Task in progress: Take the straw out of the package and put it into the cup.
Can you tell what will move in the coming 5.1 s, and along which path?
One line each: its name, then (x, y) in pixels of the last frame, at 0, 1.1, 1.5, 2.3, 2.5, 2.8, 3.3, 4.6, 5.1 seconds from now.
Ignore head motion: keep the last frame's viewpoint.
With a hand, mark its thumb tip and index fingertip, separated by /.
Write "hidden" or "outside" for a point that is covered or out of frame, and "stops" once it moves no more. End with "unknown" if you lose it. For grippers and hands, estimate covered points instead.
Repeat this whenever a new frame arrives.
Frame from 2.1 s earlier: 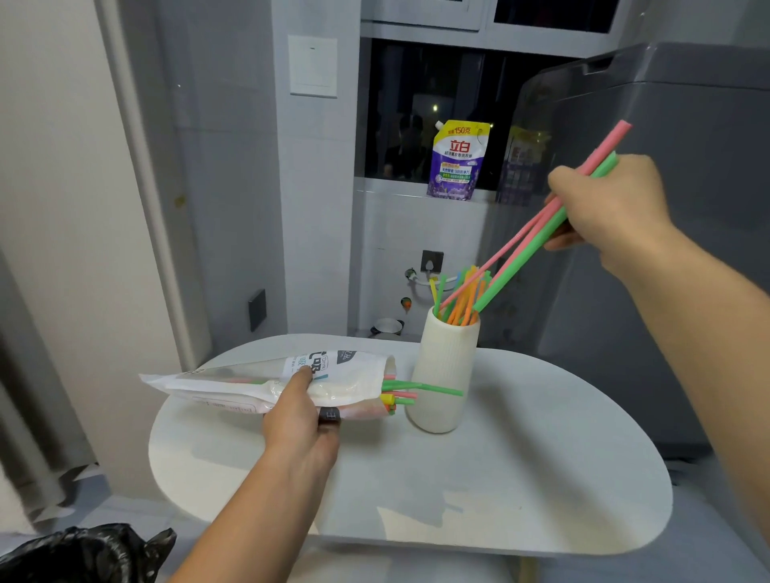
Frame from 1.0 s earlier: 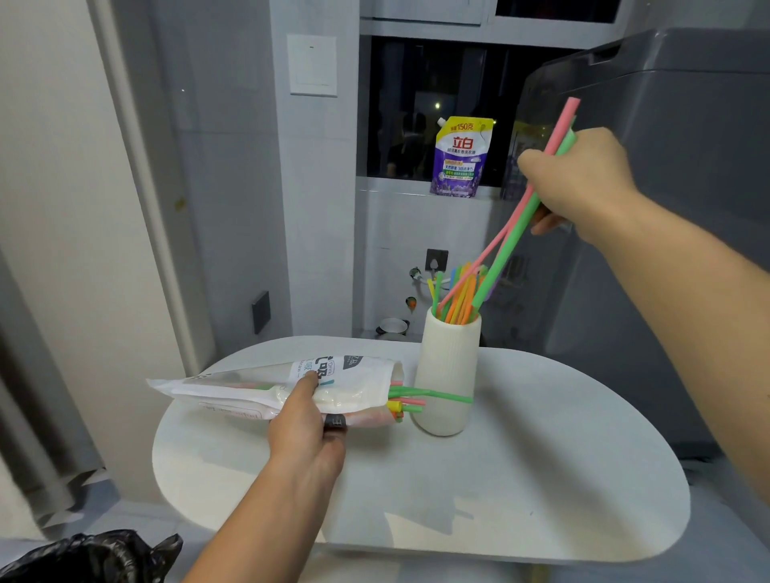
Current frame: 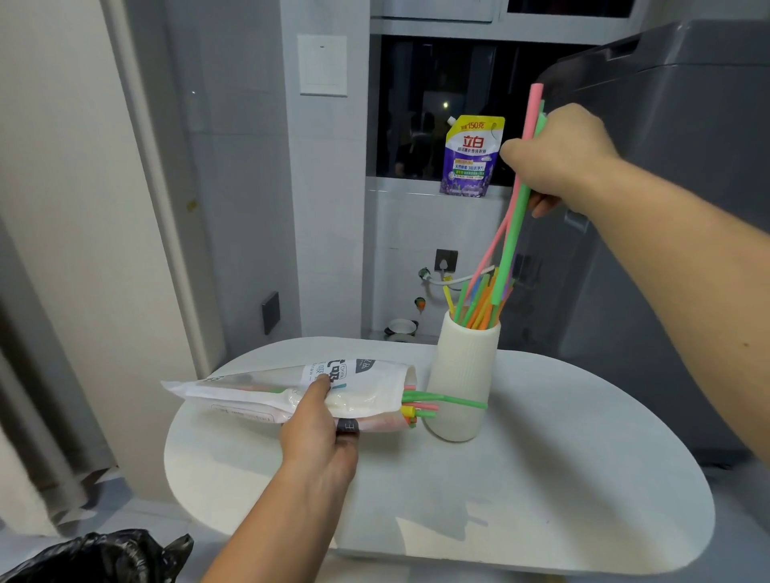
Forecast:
white plastic straw package: (307, 391) (310, 390) (309, 391) (309, 386) (298, 374) (287, 350) (312, 330) (293, 384) (310, 389)
bunch of thick and thin pink and green straws: (513, 207) (505, 231) (491, 269) hidden hidden hidden hidden hidden hidden
bunch of thin green and pink straws: hidden hidden hidden hidden hidden hidden hidden (467, 392) (483, 385)
left hand: (336, 375)/(327, 374) (339, 374)/(331, 373) (339, 374)/(330, 372) (341, 368)/(333, 365) (334, 354)/(322, 351) (340, 340)/(324, 333) (367, 337)/(343, 322) (337, 370)/(322, 363) (353, 375)/(339, 370)
right hand: (515, 144)/(526, 162) (502, 175)/(513, 185) (474, 237)/(494, 258) (504, 241)/(504, 236) (475, 325)/(469, 366) (457, 392)/(434, 400) (475, 383)/(424, 392) (474, 369)/(474, 382) (456, 366)/(444, 367)

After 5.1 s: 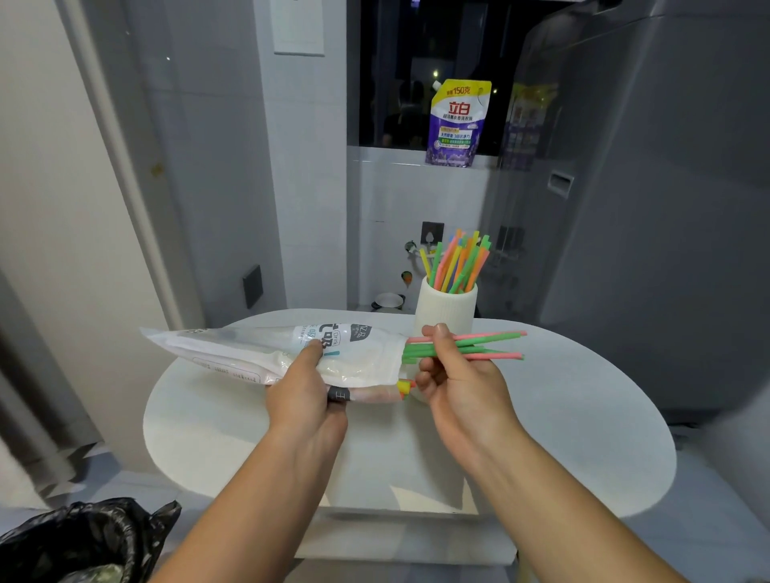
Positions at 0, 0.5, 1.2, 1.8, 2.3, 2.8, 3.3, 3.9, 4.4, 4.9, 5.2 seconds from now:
white plastic straw package: (286, 356) (290, 355) (271, 356) (281, 356) (289, 356) (291, 357) (291, 356) (293, 352) (279, 274) (284, 355) (302, 362)
bunch of thin green and pink straws: (457, 346) (473, 329) (561, 213) (581, 192) (535, 197) (520, 203) hidden hidden hidden hidden hidden
left hand: (329, 342)/(317, 337) (332, 338)/(322, 334) (309, 339)/(306, 338) (320, 339)/(316, 338) (325, 341)/(318, 339) (328, 340)/(319, 335) (329, 339)/(320, 336) (330, 335)/(322, 332) (345, 300)/(321, 289) (319, 345)/(312, 340) (339, 351)/(334, 345)
right hand: (430, 329)/(419, 330) (433, 316)/(423, 328) (538, 198)/(532, 219) (555, 177)/(554, 193) (504, 189)/(510, 208) (496, 200)/(501, 221) (452, 201)/(511, 142) (456, 273)/(455, 304) (436, 350)/(388, 378) (414, 359)/(409, 377) (428, 345)/(420, 354)

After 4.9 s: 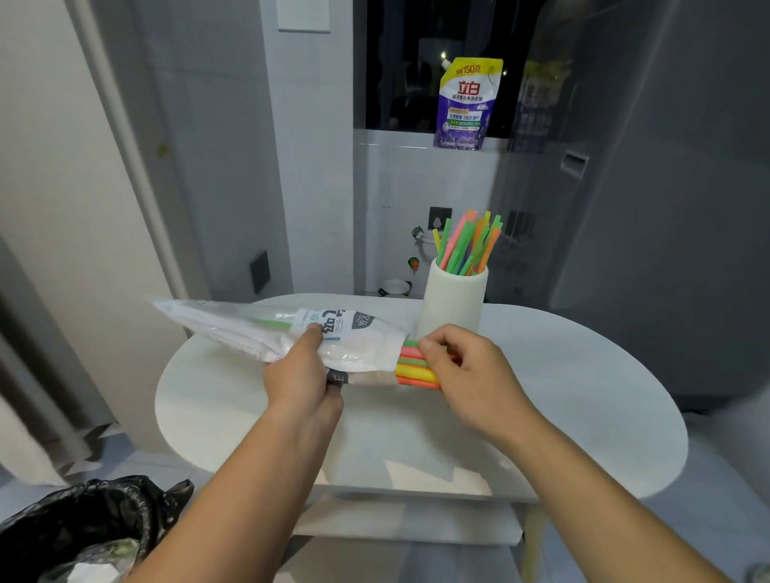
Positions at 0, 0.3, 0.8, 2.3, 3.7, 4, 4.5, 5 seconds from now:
white plastic straw package: (292, 337) (311, 344) (298, 345) (307, 343) (289, 341) stops
bunch of pink, green and red straws: hidden (427, 342) (431, 331) (475, 313) (621, 191) (614, 181) (569, 181) (534, 187)
left hand: (328, 327)/(320, 323) (348, 333)/(342, 328) (335, 332)/(327, 329) (346, 333)/(344, 327) (325, 326)/(321, 323) stops
right hand: (424, 341)/(419, 359) (438, 326)/(429, 336) (449, 319)/(442, 331) (467, 290)/(449, 307) (648, 136)/(640, 164) (637, 126)/(630, 151) (579, 129)/(581, 155) (530, 139)/(538, 164)

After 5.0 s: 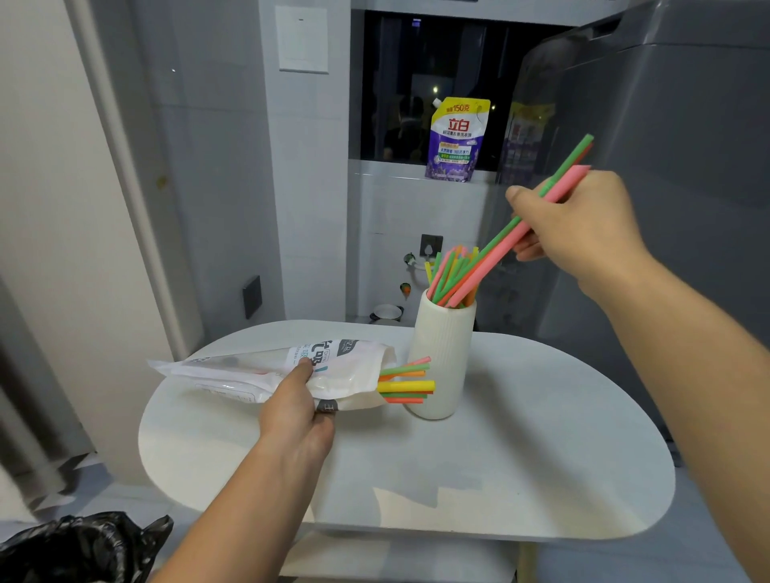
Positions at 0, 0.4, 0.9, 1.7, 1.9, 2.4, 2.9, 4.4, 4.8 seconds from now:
bunch of pink, green and red straws: (517, 228) (497, 228) (488, 240) hidden hidden hidden hidden hidden hidden
bunch of orange, pink and green straws: hidden hidden hidden hidden hidden (416, 374) (434, 363) (478, 354) (478, 354)
right hand: (513, 185)/(521, 207) (485, 193)/(493, 206) (468, 212)/(480, 226) (434, 257)/(438, 228) (469, 246)/(458, 268) (418, 364)/(409, 374) (457, 350)/(448, 362) (482, 329)/(472, 354) (454, 342)/(445, 346)

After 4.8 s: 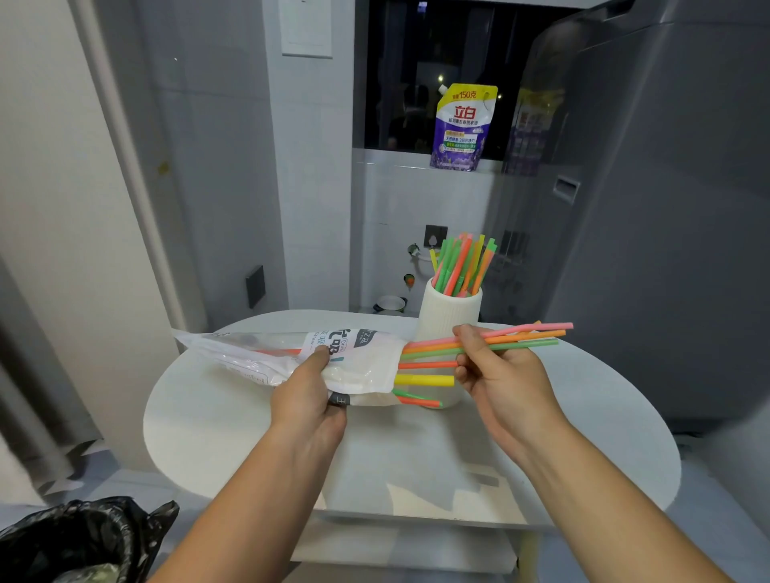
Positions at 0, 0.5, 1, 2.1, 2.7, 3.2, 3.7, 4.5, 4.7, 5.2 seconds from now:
bunch of orange, pink and green straws: (484, 343) (510, 292) (583, 215) (542, 180) (529, 174) (523, 186) (507, 199) (461, 246) hidden hidden
right hand: (459, 330)/(450, 335) (521, 263)/(507, 281) (584, 184)/(576, 198) (521, 164)/(525, 171) (507, 149)/(514, 152) (503, 159)/(513, 167) (483, 183)/(493, 191) (438, 235)/(475, 204) (446, 220)/(485, 160) (493, 224)/(485, 216)

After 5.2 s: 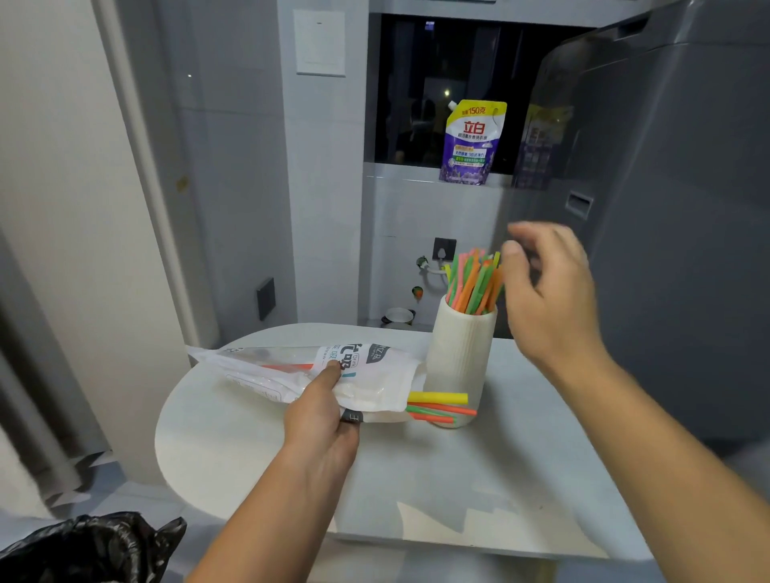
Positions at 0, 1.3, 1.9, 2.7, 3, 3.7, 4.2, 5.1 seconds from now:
white plastic straw package: (312, 376) (315, 369) (319, 374) (293, 370) (298, 371) (306, 374) stops
bunch of yellow, red and green straws: hidden (478, 382) (500, 356) (547, 330) (596, 275) (624, 208) (605, 208) (542, 214)
left hand: (347, 364)/(341, 357) (354, 357)/(347, 349) (355, 361)/(352, 352) (331, 354)/(324, 349) (335, 358)/(329, 353) (340, 361)/(334, 358) (342, 361)/(337, 356) (347, 361)/(341, 355)
right hand: (512, 243)/(503, 234) (452, 372)/(437, 375) (492, 344)/(474, 356) (579, 301)/(560, 323) (624, 237)/(613, 256) (633, 167)/(630, 180) (612, 173)/(609, 179) (535, 186)/(533, 188)

